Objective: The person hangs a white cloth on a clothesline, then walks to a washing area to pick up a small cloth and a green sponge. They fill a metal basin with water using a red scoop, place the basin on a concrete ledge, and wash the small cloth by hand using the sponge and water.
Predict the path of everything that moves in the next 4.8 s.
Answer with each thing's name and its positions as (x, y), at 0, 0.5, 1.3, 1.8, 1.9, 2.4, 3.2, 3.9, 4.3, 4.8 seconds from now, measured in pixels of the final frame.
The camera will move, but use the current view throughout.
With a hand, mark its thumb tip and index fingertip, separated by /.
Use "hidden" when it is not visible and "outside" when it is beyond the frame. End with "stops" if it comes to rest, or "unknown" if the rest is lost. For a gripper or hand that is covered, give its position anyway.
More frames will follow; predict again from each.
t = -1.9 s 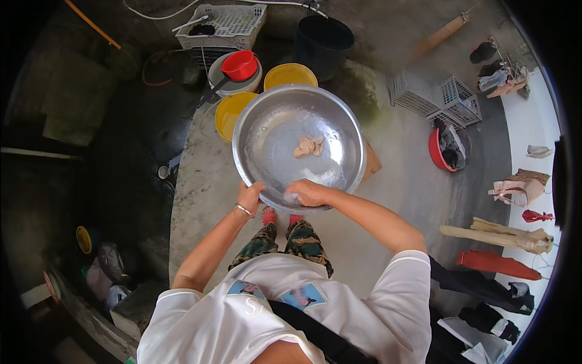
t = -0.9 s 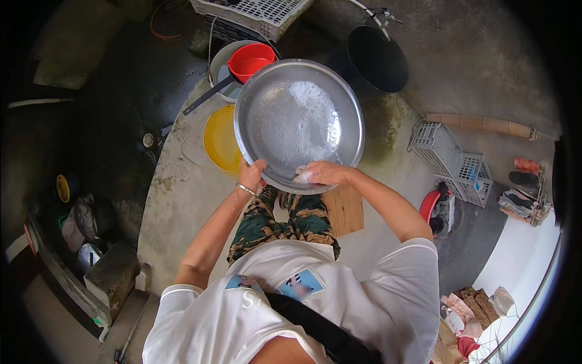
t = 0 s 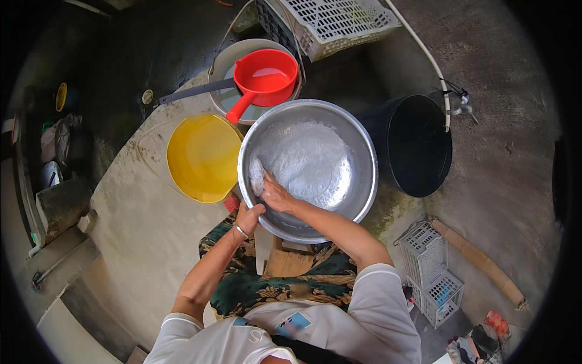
large metal basin: (307, 171) (303, 168) (292, 163) (294, 157) (294, 161) (292, 162) (294, 167) (292, 164) (289, 167) (295, 164)
small beige cloth: (259, 177) (282, 177) (317, 193) (317, 197) (304, 201) (314, 204) (275, 203) (281, 207) (293, 209) (325, 131)
left hand: (263, 206)/(266, 202) (260, 197)/(262, 186) (249, 183)/(237, 169) (243, 170)/(232, 154) (250, 181)/(237, 168) (241, 167)/(229, 152) (261, 196)/(236, 185) (255, 190)/(234, 175) (252, 187)/(230, 174) (247, 184)/(232, 162)
right hand: (261, 189)/(254, 171) (291, 181)/(279, 169) (315, 195)/(314, 188) (314, 198)/(316, 192) (304, 201)/(309, 196) (316, 202)/(318, 198) (277, 205)/(280, 200) (288, 208)/(290, 202) (301, 209)/(303, 204) (326, 148)/(322, 136)

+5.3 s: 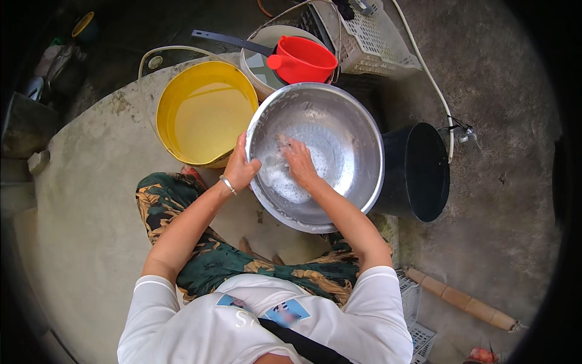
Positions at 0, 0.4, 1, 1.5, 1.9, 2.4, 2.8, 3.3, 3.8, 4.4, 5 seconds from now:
small beige cloth: (285, 147) (266, 102) (307, 131) (311, 137) (318, 150) (315, 170) (315, 176) (311, 174) (306, 177) (314, 190) (316, 144)
red plastic scoop: (305, 61) (305, 61) (304, 61) (323, 35) (355, 98) (356, 98) (331, 92) (320, 86) (315, 87) (326, 79) (312, 72)
left hand: (256, 159)/(250, 130) (257, 159)/(251, 144) (286, 61)/(274, 61) (298, 68)/(289, 73) (316, 138)/(309, 143) (320, 145)/(316, 144) (335, 133)/(331, 126) (327, 127)/(325, 121) (325, 124)/(323, 120) (332, 139)/(332, 137) (305, 119)/(298, 123)
right hand: (288, 158)/(281, 141) (280, 118)/(271, 98) (311, 146)/(304, 133) (326, 120)/(319, 118) (332, 133)/(320, 125) (321, 141)/(325, 134) (310, 148)/(316, 146) (308, 144)/(317, 143) (305, 147)/(313, 149) (306, 167)/(302, 157) (307, 162)/(317, 146)

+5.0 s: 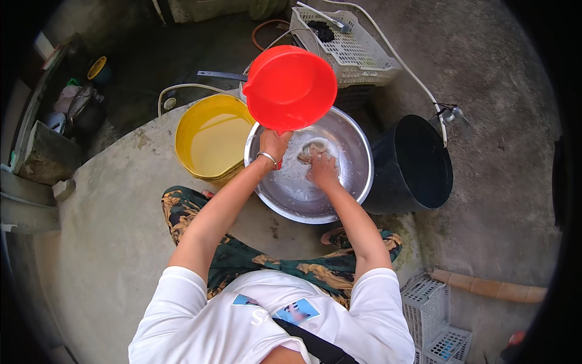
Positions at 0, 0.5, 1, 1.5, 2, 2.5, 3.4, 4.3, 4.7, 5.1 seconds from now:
small beige cloth: (312, 153) (306, 144) (308, 170) (318, 170) (307, 141) (328, 119) (342, 119) (340, 131) (341, 114) (316, 117)
red plastic scoop: (290, 88) (272, 99) (273, 99) (292, 104) (318, 116) (327, 132) (330, 121) (315, 106) (311, 121) (319, 125)
left hand: (293, 128)/(288, 133) (301, 133)/(304, 136) (297, 137)/(299, 138) (287, 144)/(279, 134) (291, 152)/(287, 138) (299, 166)/(294, 155) (284, 140)/(288, 130) (307, 155)/(302, 154) (296, 157)/(294, 150) (301, 160)/(299, 153)
right hand: (306, 170)/(313, 155) (308, 143)/(305, 144) (312, 150)/(316, 146) (316, 164)/(316, 158) (305, 139)/(306, 130) (354, 115)/(332, 108) (333, 133)/(335, 116) (348, 131)/(346, 121) (337, 123)/(348, 108) (319, 126)/(326, 109)

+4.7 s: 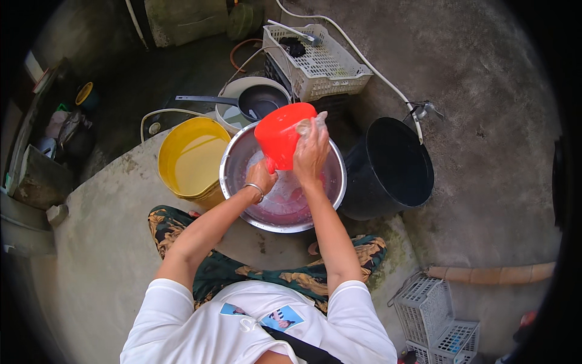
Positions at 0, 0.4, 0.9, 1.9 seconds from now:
small beige cloth: (311, 126) (287, 130) (276, 131) hidden
red plastic scoop: (286, 136) (294, 139) (310, 142) (306, 152)
left hand: (274, 171)/(272, 164) (279, 174)/(278, 168) (281, 172)/(280, 166) (257, 160)/(261, 151)
right hand: (307, 134)/(317, 119) (290, 139)/(295, 122) (283, 145)/(281, 134) (335, 137)/(325, 135)

